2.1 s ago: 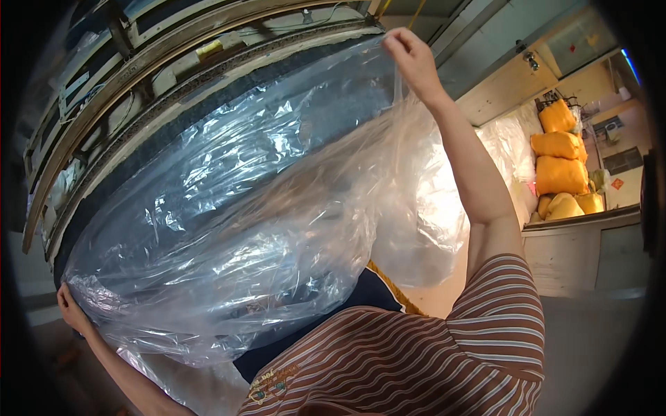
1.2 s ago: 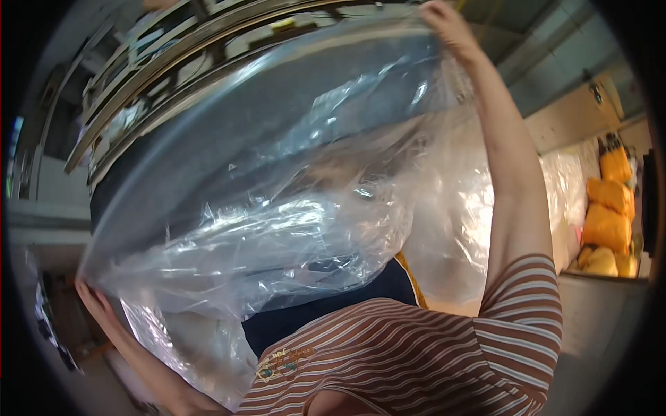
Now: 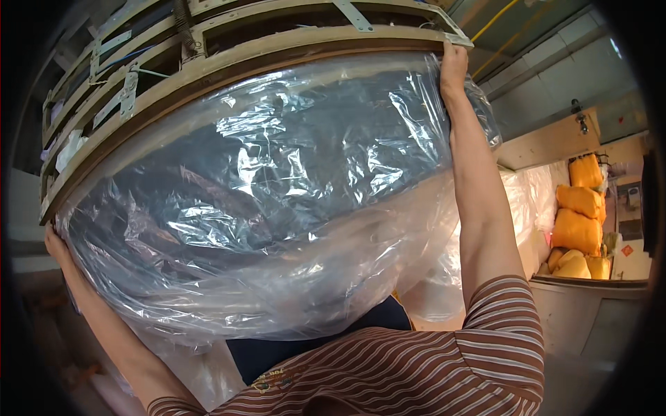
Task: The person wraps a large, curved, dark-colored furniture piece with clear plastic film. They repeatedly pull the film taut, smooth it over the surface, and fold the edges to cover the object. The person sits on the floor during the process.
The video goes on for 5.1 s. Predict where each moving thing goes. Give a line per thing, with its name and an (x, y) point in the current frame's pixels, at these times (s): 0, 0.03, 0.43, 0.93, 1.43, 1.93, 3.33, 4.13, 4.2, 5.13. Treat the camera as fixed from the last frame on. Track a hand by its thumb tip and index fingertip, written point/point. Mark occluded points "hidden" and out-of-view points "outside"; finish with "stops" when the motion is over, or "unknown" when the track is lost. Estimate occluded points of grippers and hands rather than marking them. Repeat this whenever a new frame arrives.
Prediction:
clear plastic sheet: (271, 203) (271, 202) (269, 220) (352, 281) (403, 263) (353, 214) (203, 283) (305, 245) (314, 242) (315, 220)
left hand: (51, 218)/(55, 216) (54, 217)/(58, 214) (36, 274)/(34, 270) (388, 159)/(378, 156) (64, 265)/(66, 268) (79, 315)/(83, 319) (79, 229)/(80, 225) (72, 258)/(72, 254) stops
right hand: (444, 42)/(445, 49) (445, 41)/(445, 49) (432, 90)/(435, 104) (463, 201)/(471, 195) (553, 159)/(555, 158) (464, 104)/(466, 95) (291, 183)/(270, 178) (500, 154)/(494, 161) (504, 156)/(499, 164) (440, 78)/(451, 81)

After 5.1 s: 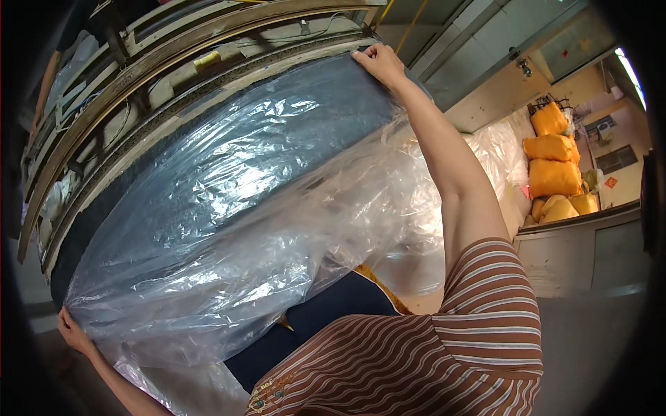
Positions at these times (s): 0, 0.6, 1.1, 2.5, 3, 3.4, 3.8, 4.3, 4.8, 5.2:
clear plastic sheet: (260, 213) (261, 224) (252, 239) (227, 197) (221, 215) (240, 244) (294, 233) (333, 198) (316, 210) (344, 225)
right hand: (354, 57)/(366, 58) (330, 83)/(332, 82) (327, 61)/(327, 58) (370, 20)/(369, 30) (335, 63)/(332, 62) (281, 126)/(276, 123) (310, 141)/(301, 127) (346, 166)/(325, 165) (343, 214)/(353, 200) (481, 124)/(480, 126)

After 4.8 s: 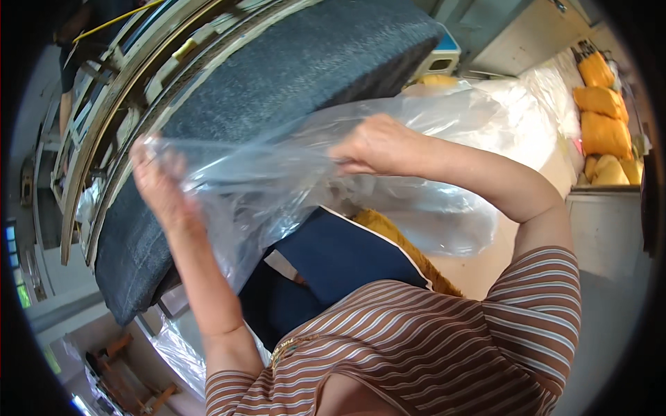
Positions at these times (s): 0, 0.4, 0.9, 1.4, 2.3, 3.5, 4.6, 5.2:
clear plastic sheet: (307, 172) (346, 184) (310, 161) (222, 215) (193, 201) (262, 211) (259, 184) (239, 191)
left hand: (152, 144)/(148, 138) (97, 292)/(96, 292) (113, 310)/(114, 312) (96, 272)/(98, 271) (94, 264)/(95, 263) (99, 261)/(99, 261) (97, 325)/(98, 326) (118, 370)/(115, 365)
right hand: (345, 172)/(356, 155) (517, 62)/(516, 63) (382, 6)/outside outside (150, 333)/(163, 326) unknown

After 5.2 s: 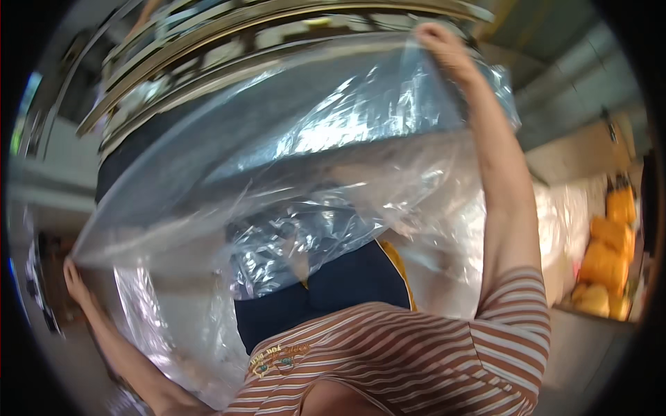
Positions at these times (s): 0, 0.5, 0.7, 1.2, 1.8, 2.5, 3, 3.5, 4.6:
clear plastic sheet: (302, 166) (253, 162) (257, 154) (249, 153) (268, 148) (339, 151) (320, 154) (311, 152) (302, 202)
left hand: (69, 262)/(69, 256) (106, 150)/(108, 150) (114, 133)/(115, 134) (105, 140)/(110, 140) (83, 180)/(85, 177) (222, 109)/(215, 113) (146, 178)/(141, 187) (147, 178)/(143, 187) (149, 323)/(147, 319)
right hand: (421, 36)/(417, 32) (463, 46)/(464, 45) (471, 43)/(473, 44) (477, 39)/(480, 42) (468, 68)/(475, 66) (459, 78)/(474, 65) (448, 77)/(457, 66) (443, 58)/(445, 61) (390, 67)/(399, 59)

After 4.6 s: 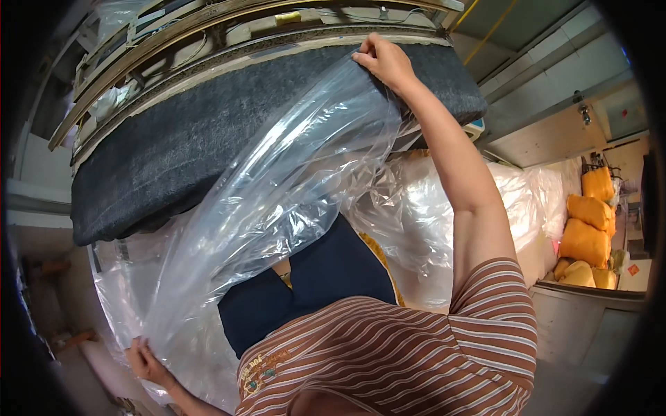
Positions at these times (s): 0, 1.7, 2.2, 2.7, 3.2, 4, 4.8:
clear plastic sheet: (276, 198) (237, 127) (253, 160) (235, 217) (143, 302) (239, 217) (282, 140)
left hand: (138, 342)/(135, 339) (76, 155)/(78, 155) (99, 201)/(92, 189) (290, 201)/(295, 196) (92, 273)/(68, 250) (66, 179)/(71, 170) (66, 207)/(64, 208)
right hand: (356, 56)/(364, 49) (383, 29)/(390, 38) (371, 52)/(370, 50) (355, 62)/(355, 61) (260, 204)/(254, 206) (467, 176)/(462, 168) (436, 52)/(449, 53)

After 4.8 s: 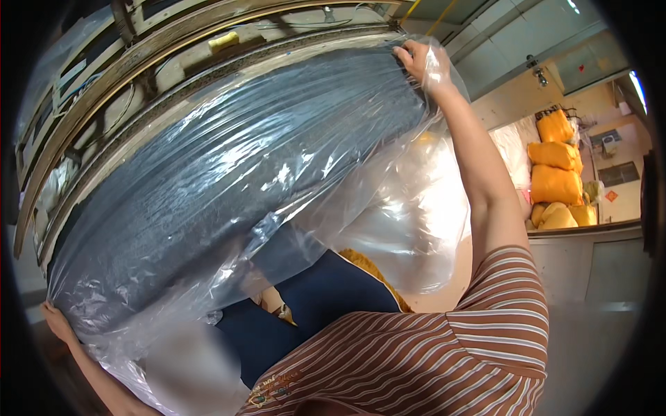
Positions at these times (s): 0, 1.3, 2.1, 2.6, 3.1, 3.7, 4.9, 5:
clear plastic sheet: (250, 192) (339, 167) stops
clear plastic sheet: hidden (406, 218) (468, 232) (410, 271) (158, 352) (165, 327) (158, 326) (157, 323)
left hand: (46, 303)/(45, 303) (71, 218)/(60, 211) (373, 248)/(370, 209) (319, 290)/(317, 289) (77, 366)/(88, 380) (84, 287)/(74, 283) (60, 325)/(59, 327) (58, 319)/(58, 321)
right hand: (393, 50)/(405, 49) (397, 196)/(400, 201) (429, 227)/(428, 221) (489, 210)/(477, 204) outside (175, 292)/(134, 269) (224, 183)/(235, 176) (224, 184)/(235, 178)

